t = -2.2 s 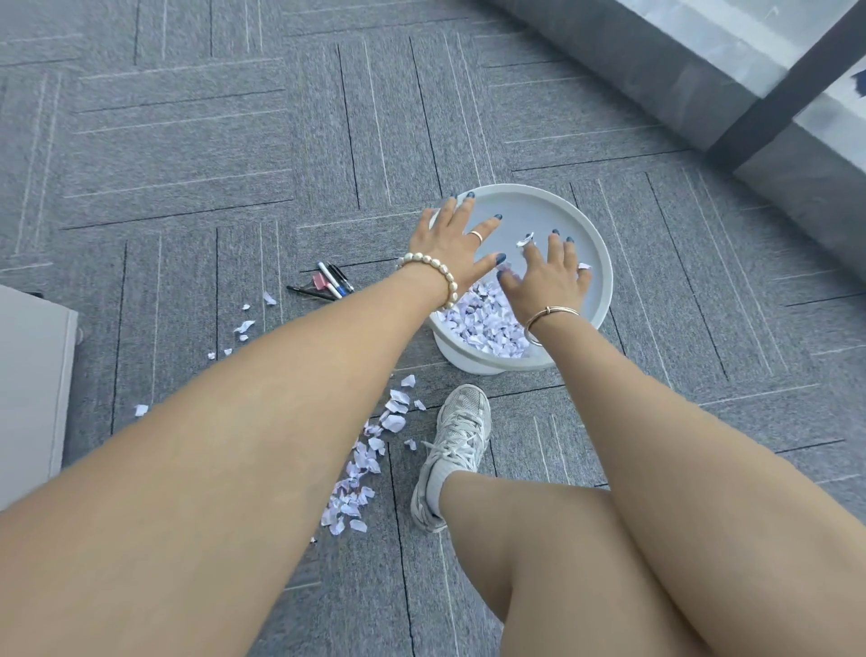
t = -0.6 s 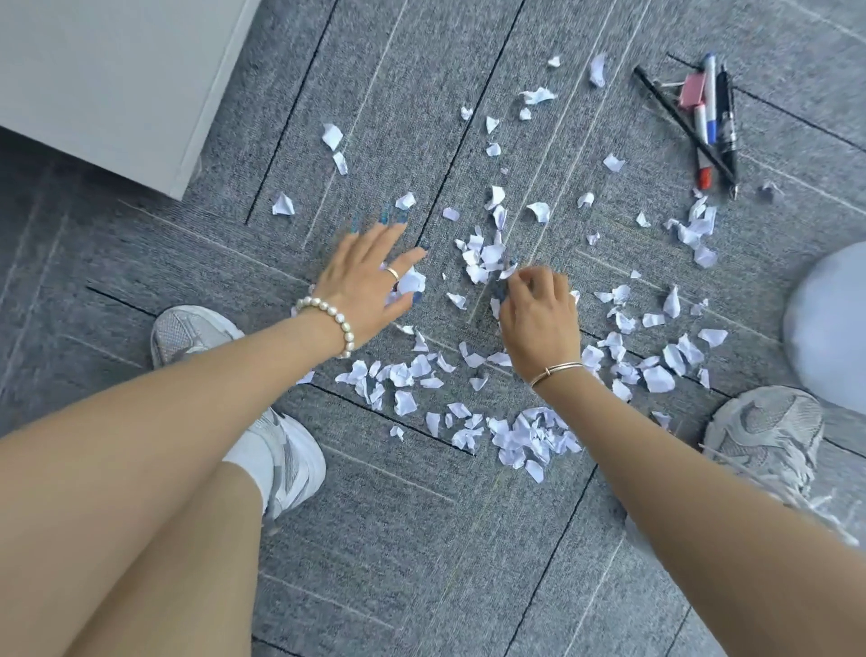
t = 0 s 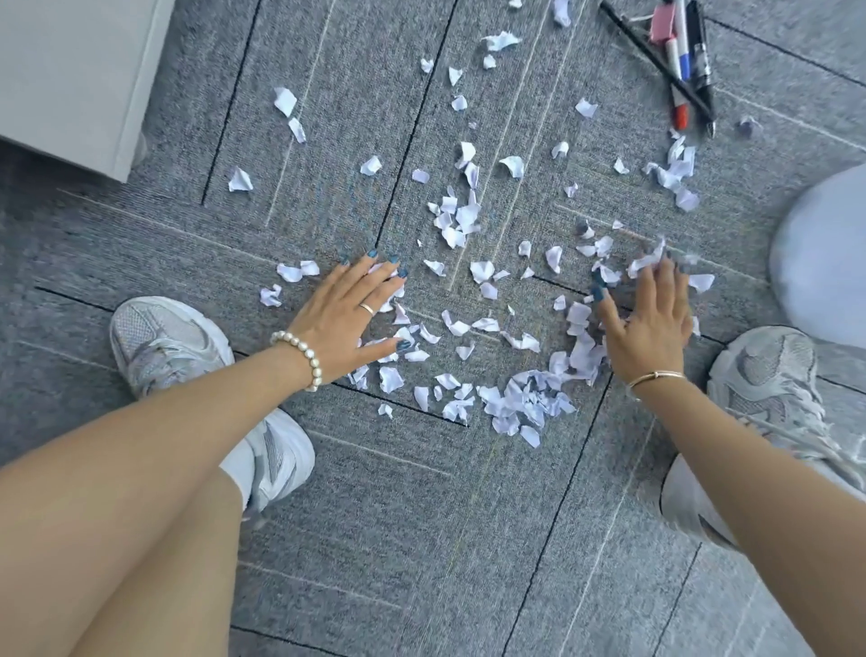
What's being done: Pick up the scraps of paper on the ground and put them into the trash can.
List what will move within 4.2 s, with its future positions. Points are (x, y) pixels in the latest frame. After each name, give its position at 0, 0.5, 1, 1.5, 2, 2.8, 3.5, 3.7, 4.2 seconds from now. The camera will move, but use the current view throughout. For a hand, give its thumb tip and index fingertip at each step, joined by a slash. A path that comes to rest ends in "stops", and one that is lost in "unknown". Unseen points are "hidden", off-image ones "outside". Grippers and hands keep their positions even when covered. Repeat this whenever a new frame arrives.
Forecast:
handful of white paper scraps: (390, 339) (428, 343) (429, 322) (416, 282) (442, 209) outside hidden hidden hidden
handful of white paper scraps: (595, 339) (506, 377) (507, 320) (519, 296) (655, 238) hidden hidden hidden hidden
left hand: (402, 339)/(400, 271) (431, 409)/(450, 326) (397, 355)/(444, 311) (430, 277)/(433, 265) (471, 231)/(452, 202) unknown
right hand: (600, 294)/(643, 262) (464, 402)/(507, 335) (494, 332)/(504, 305) (504, 286)/(515, 286) (649, 225)/(666, 242) unknown

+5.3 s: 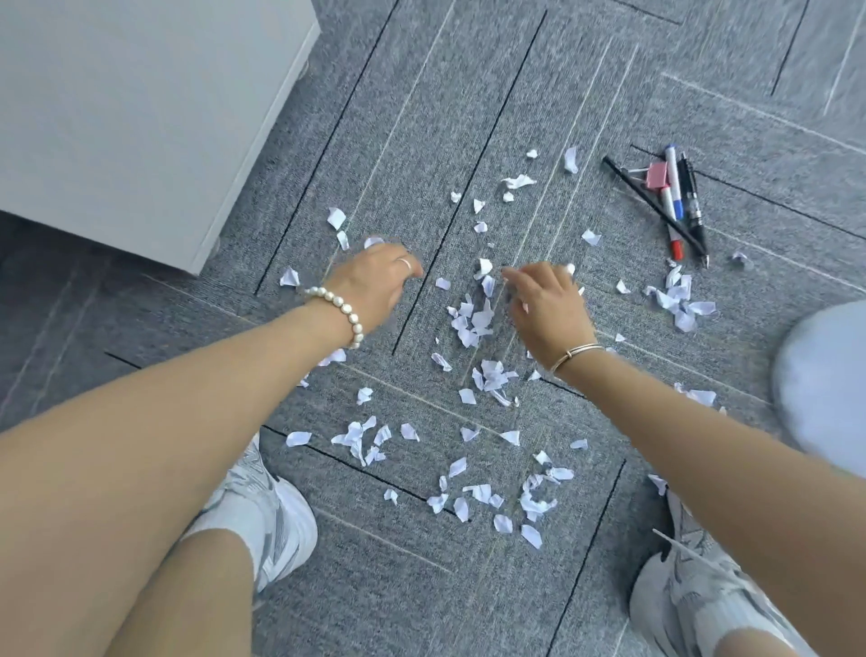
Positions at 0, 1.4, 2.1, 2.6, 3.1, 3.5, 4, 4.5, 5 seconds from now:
handful of white paper scraps: (471, 321) (470, 321) (516, 310) (547, 309) (531, 333) (511, 365) (513, 362) (513, 362) (487, 364)
left hand: (402, 275)/(419, 265) (413, 294)/(414, 240) (440, 302)/(442, 295) (469, 325)/(463, 277) (482, 337)/(470, 282) (453, 334)/(438, 277) (469, 316)/(451, 266) (330, 302)/(295, 259) (465, 392)/(453, 317)
right hand: (510, 291)/(505, 267) (460, 337)/(465, 286) (508, 297)/(504, 293) (524, 318)/(546, 269) (511, 337)/(536, 277) (508, 385)/(520, 323) (605, 322)/(652, 287) (593, 319)/(639, 284) (478, 392)/(507, 318)

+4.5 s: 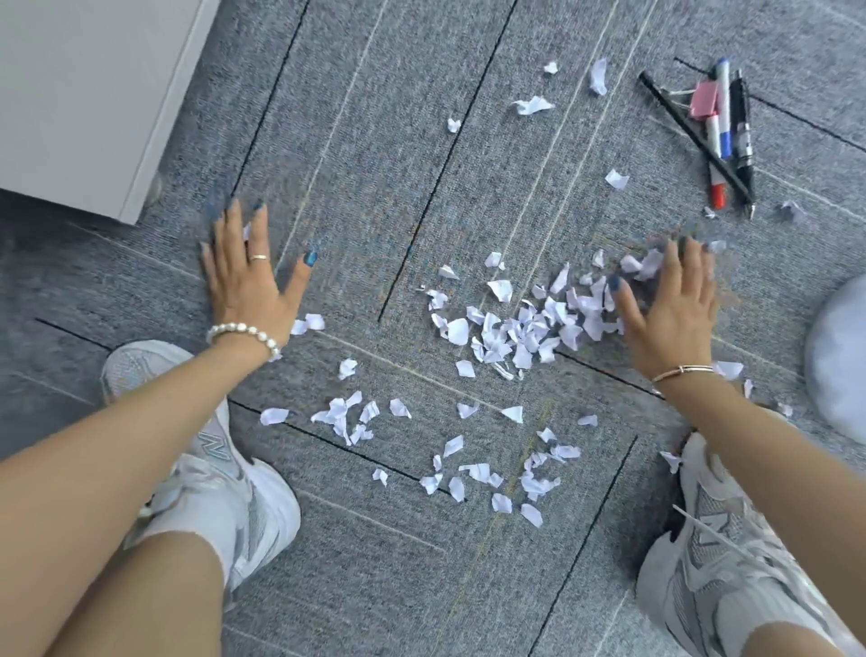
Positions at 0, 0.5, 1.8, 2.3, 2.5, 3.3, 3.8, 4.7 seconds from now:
handful of white paper scraps: (521, 329) (489, 334) (515, 266) (364, 247) (346, 263) (332, 253) (395, 267) hidden
small handful of white paper scraps: hidden hidden (562, 312) (475, 300) (431, 298) (378, 299) (497, 288) hidden
left hand: (304, 260)/(258, 205) (463, 366)/(450, 278) (507, 275)/(499, 270) (368, 244)/(359, 233) (351, 258)/(341, 245) (336, 249)/(326, 241) (400, 264)/(390, 268) unknown
right hand: (614, 281)/(669, 239) (478, 365)/(513, 279) (517, 356)/(562, 265) (429, 378)/(463, 284) (396, 398)/(416, 297) (358, 298)/(379, 293) (488, 280)/(498, 292) unknown

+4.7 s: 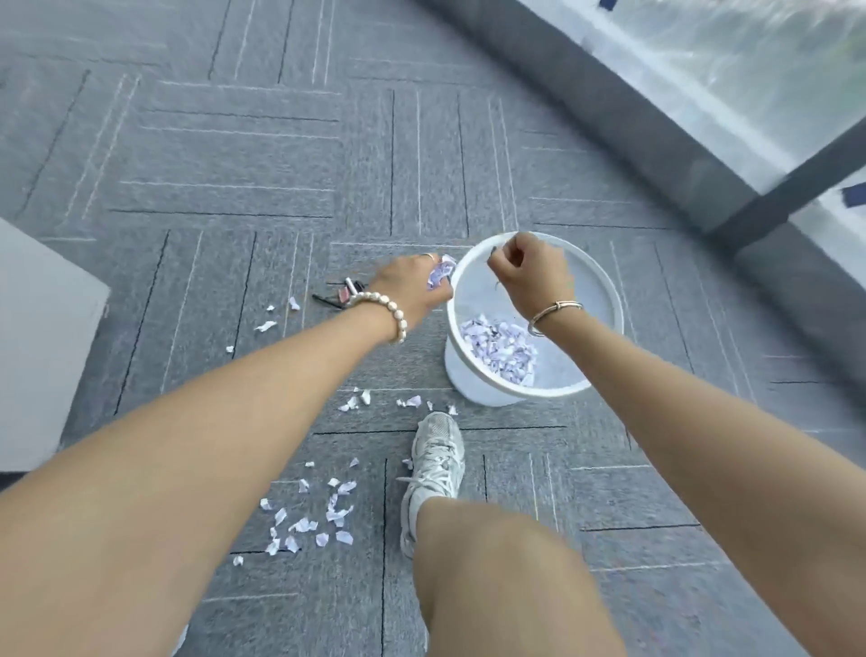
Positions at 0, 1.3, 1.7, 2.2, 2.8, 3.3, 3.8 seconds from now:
left hand: (445, 277)/(433, 281) (520, 282)/(539, 267) (527, 296)/(530, 265) (496, 278)/(493, 245) (226, 335)/(229, 310) (265, 353)/(258, 321) (279, 359)/(279, 332)
right hand: (498, 255)/(509, 269) (573, 304)/(557, 276) (562, 290)/(558, 275) (524, 270)/(518, 261) (286, 330)/(274, 319) (295, 350)/(290, 323) (283, 364)/(282, 338)

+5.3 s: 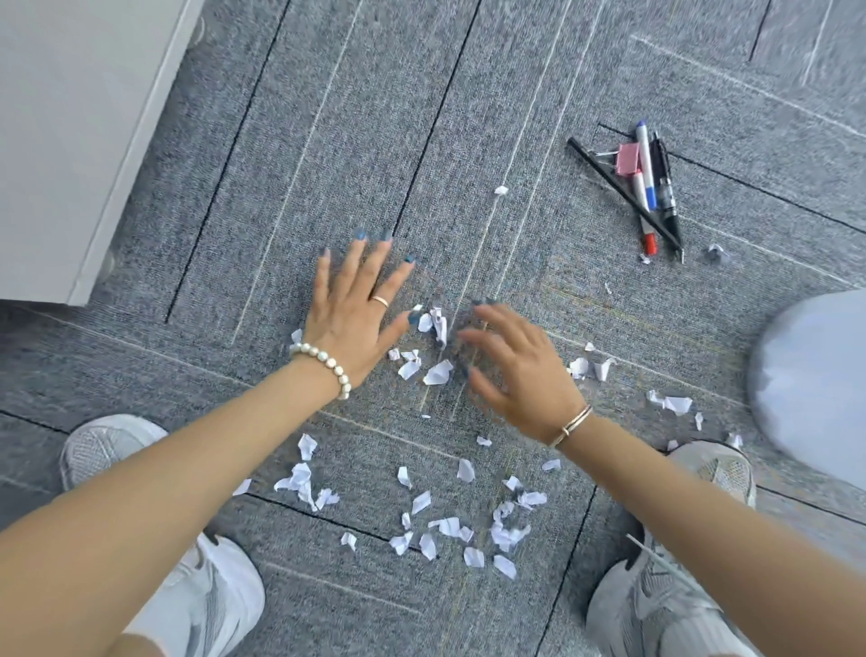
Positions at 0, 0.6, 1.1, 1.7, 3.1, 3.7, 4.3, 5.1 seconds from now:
loose white paper scraps: (426, 350) (424, 343) (463, 350) (462, 348) (446, 342) (499, 375) (480, 369) (497, 378)
left hand: (411, 308)/(406, 254) (423, 363)/(408, 297) (492, 358)/(486, 287) (486, 362)/(486, 294) (473, 348)/(466, 286) (480, 406)/(483, 334) (474, 381)/(472, 309) (514, 430)/(523, 365)
right hand: (463, 367)/(455, 332) (450, 384)/(457, 328) (612, 278)/(633, 247) (601, 284)/(613, 263) (635, 313)/(667, 281) (564, 406)/(565, 354) (582, 413)/(602, 367) (605, 402)/(635, 358)

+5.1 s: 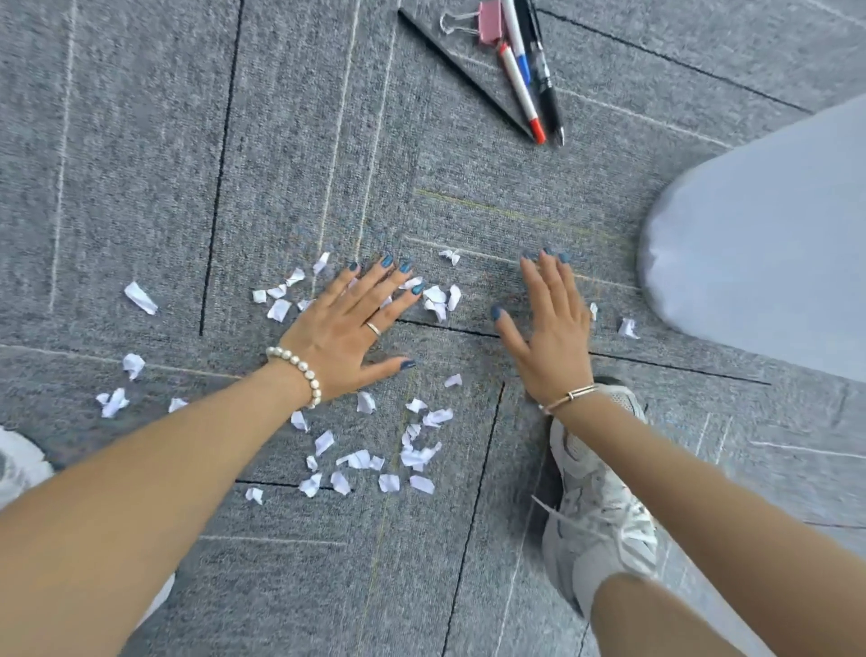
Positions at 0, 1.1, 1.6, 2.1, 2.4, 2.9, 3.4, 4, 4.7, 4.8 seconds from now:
loose white paper scraps: (406, 305) (407, 364) (404, 364) (393, 369) (388, 379) (389, 370) (367, 336) (325, 356) (313, 396) (312, 384)
left hand: (408, 354)/(409, 284) (407, 353)/(409, 282) (405, 350)/(411, 279) (407, 351)/(409, 282) (405, 361)/(412, 285) (367, 322)/(403, 292) (329, 318)/(361, 305) (255, 312)/(289, 301) (211, 378)/(183, 302) (228, 402)/(205, 317)
right hand: (497, 309)/(524, 258) (432, 412)/(439, 352) (507, 332)/(550, 289) (480, 360)/(482, 320) (523, 376)/(543, 336) (521, 394)/(530, 386) (389, 339)/(388, 303) (320, 385)/(313, 328) (297, 414)/(288, 344) (296, 391)/(295, 299)

